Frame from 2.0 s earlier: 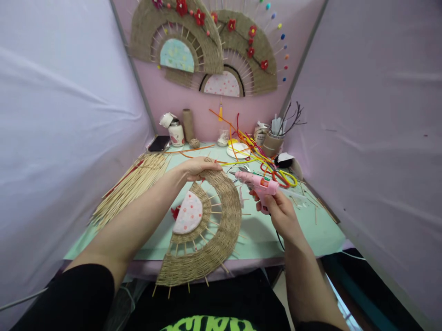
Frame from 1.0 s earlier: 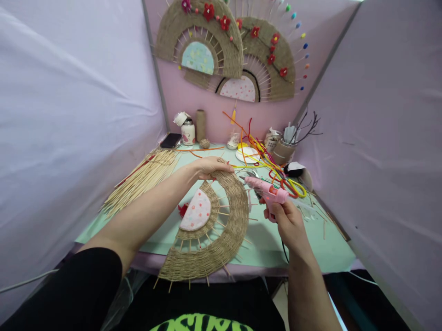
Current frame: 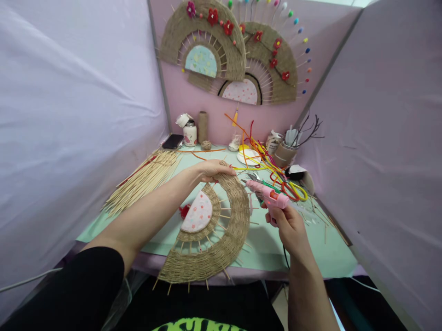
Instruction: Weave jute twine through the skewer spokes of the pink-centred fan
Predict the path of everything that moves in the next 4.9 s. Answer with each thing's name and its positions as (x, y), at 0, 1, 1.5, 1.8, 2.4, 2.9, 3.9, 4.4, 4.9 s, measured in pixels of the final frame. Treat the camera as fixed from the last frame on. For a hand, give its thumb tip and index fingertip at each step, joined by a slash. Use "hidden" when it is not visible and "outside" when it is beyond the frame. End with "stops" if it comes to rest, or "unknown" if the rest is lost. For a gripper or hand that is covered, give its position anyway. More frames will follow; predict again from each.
pink hot glue gun: (271, 197) (307, 220) (311, 228) stops
left hand: (238, 175)/(234, 174) (238, 173)/(234, 172) (241, 172)/(236, 172) (244, 172)/(238, 172) (243, 170)/(240, 172) (243, 171)/(242, 172) (238, 184)/(240, 180) (241, 177)/(241, 178) (242, 177)/(241, 177)
right hand: (272, 205)/(264, 208) (308, 222)/(312, 217) (245, 183)/(244, 186) (245, 184)/(246, 186) (251, 184)/(249, 188) (252, 184)/(250, 188) (242, 190)/(243, 194) (247, 186)/(247, 189) (250, 181)/(249, 185)

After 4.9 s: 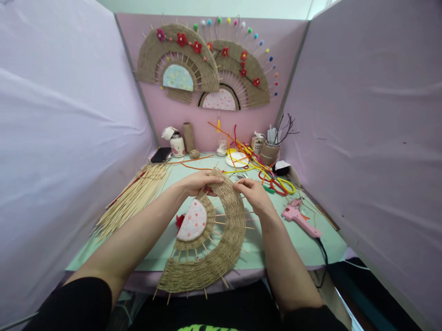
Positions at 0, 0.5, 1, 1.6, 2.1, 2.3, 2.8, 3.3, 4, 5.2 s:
pink-centred jute fan with red tassel: (209, 232) (209, 232) (209, 233) (209, 234) (205, 221) (202, 202) (197, 182) (193, 182) (192, 179) (177, 167)
left hand: (226, 181)/(227, 182) (222, 167)/(225, 173) (227, 174)/(226, 175) (217, 183)/(221, 181) (198, 198)/(199, 198) (191, 180)/(191, 183) (182, 176)/(182, 176) (184, 180)/(182, 178) (188, 184)/(189, 181) (173, 177)/(173, 174)
right hand: (235, 184)/(234, 188) (236, 186)/(235, 189) (236, 185)/(235, 188) (235, 195)/(231, 194) (224, 179)/(227, 178) (222, 154)/(221, 158) (215, 141)/(214, 149) (203, 163)/(205, 161) (209, 160)/(211, 158) (203, 159)/(207, 151)

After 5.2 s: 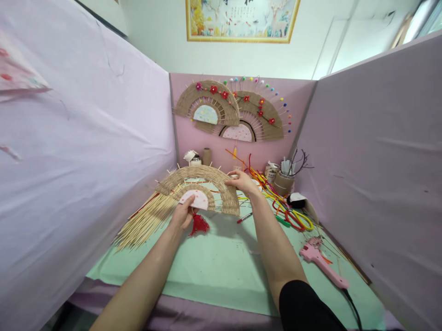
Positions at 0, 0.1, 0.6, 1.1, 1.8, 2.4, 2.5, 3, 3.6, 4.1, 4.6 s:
pink-centred jute fan with red tassel: (199, 188) (197, 187) (189, 184) (186, 183) (180, 183) (198, 183) (203, 185) (216, 183) (211, 183) (197, 181) (191, 183)
left hand: (194, 196)/(194, 193) (193, 195)/(193, 192) (187, 194)/(186, 191) (185, 193)/(183, 190) (181, 192)/(179, 190) (194, 193)/(196, 191) (199, 196)/(200, 193) (208, 202)/(210, 198) (204, 199)/(207, 197) (194, 196)/(195, 194) (192, 195)/(193, 194)
right hand: (223, 183)/(227, 175) (223, 183)/(226, 175) (221, 189)/(222, 179) (223, 196)/(221, 183) (221, 183)/(232, 168) (213, 205)/(214, 198) (212, 201)/(213, 193) (224, 197)/(225, 190) (207, 211)/(209, 200) (199, 221)/(202, 228) (193, 240)/(192, 244)

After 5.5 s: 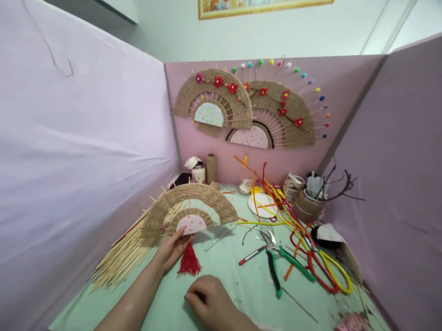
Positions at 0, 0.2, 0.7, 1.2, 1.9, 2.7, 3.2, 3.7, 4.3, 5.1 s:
pink-centred jute fan with red tassel: (190, 210) (190, 212) (196, 212) (193, 215) (181, 206) (188, 209) (198, 218) (199, 220) (207, 234) (189, 279)
small clear jar with white contents: (245, 186) (245, 186) (245, 186) (245, 186) (245, 186) (245, 186) (245, 186) (245, 186) (245, 186) (215, 214)
left hand: (185, 229)/(188, 227) (185, 230)/(188, 228) (190, 230)/(193, 229) (189, 233)/(191, 231) (178, 220)/(180, 218) (185, 226)/(187, 224) (193, 233)/(194, 232) (194, 234)/(196, 234) (199, 243)/(202, 242) (167, 302)/(175, 295)
right hand: (188, 297)/(186, 304) (189, 296)/(188, 302) (189, 292)/(187, 299) (198, 281)/(197, 282) (234, 240)/(231, 233) (244, 187)/(243, 184) (210, 165)/(210, 156) (216, 166)/(218, 163) (247, 182)/(246, 179) (222, 220)/(222, 222)

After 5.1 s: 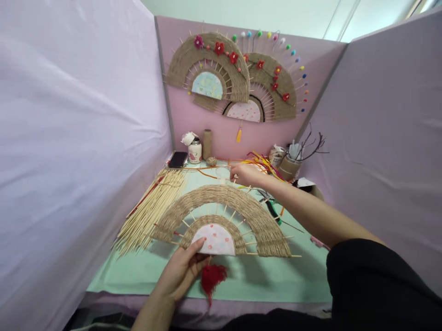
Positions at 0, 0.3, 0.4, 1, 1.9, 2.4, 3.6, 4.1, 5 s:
pink-centred jute fan with red tassel: (218, 222) (218, 211) (218, 205) (225, 196) (231, 196) (230, 193) (229, 194) (229, 193) (227, 197)
small clear jar with white contents: (224, 176) (224, 177) (224, 177) hidden hidden hidden hidden hidden (234, 161)
left hand: (204, 240)/(207, 235) (209, 232)/(211, 230) (212, 227)/(214, 223) (212, 225)/(211, 220) (211, 171)/(211, 168) (207, 168)/(208, 165) (210, 172)/(211, 160) (221, 172)/(221, 159) (223, 173)/(222, 177)
right hand: (232, 179)/(232, 180) (237, 175)/(232, 173) (250, 172)/(242, 174) (247, 188)/(250, 188) (273, 176)/(267, 173) (269, 203)/(271, 197) (261, 194)/(255, 188) (258, 177)/(251, 170) (240, 155)/(240, 156)

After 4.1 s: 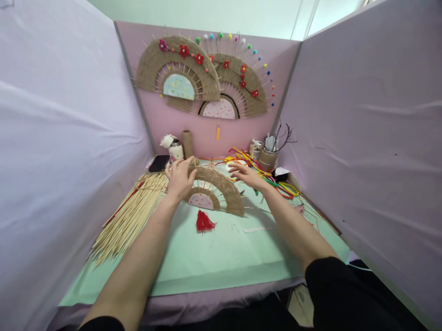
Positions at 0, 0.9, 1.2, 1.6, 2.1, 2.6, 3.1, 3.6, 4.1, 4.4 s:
pink-centred jute fan with red tassel: (206, 190) (209, 195) (210, 203) (201, 198) (199, 199) (199, 201) (203, 208) stops
small clear bag of pink pieces: hidden hidden hidden hidden hidden hidden hidden (242, 145) (236, 149) (227, 158)
left hand: (195, 171)/(195, 158) (203, 173)/(203, 176) (202, 184)/(200, 185) (229, 198)/(228, 189) (236, 211)/(234, 200) (232, 206)/(234, 204) (238, 219)/(239, 219) unknown
right hand: (232, 172)/(227, 166) (221, 153)/(220, 155) (220, 155)/(218, 149) (246, 143)/(244, 142) (246, 150)/(246, 150) (244, 148)/(245, 149) (248, 152)/(248, 153) (247, 142)/(248, 144) (245, 147)/(244, 149) (235, 155)/(237, 158)

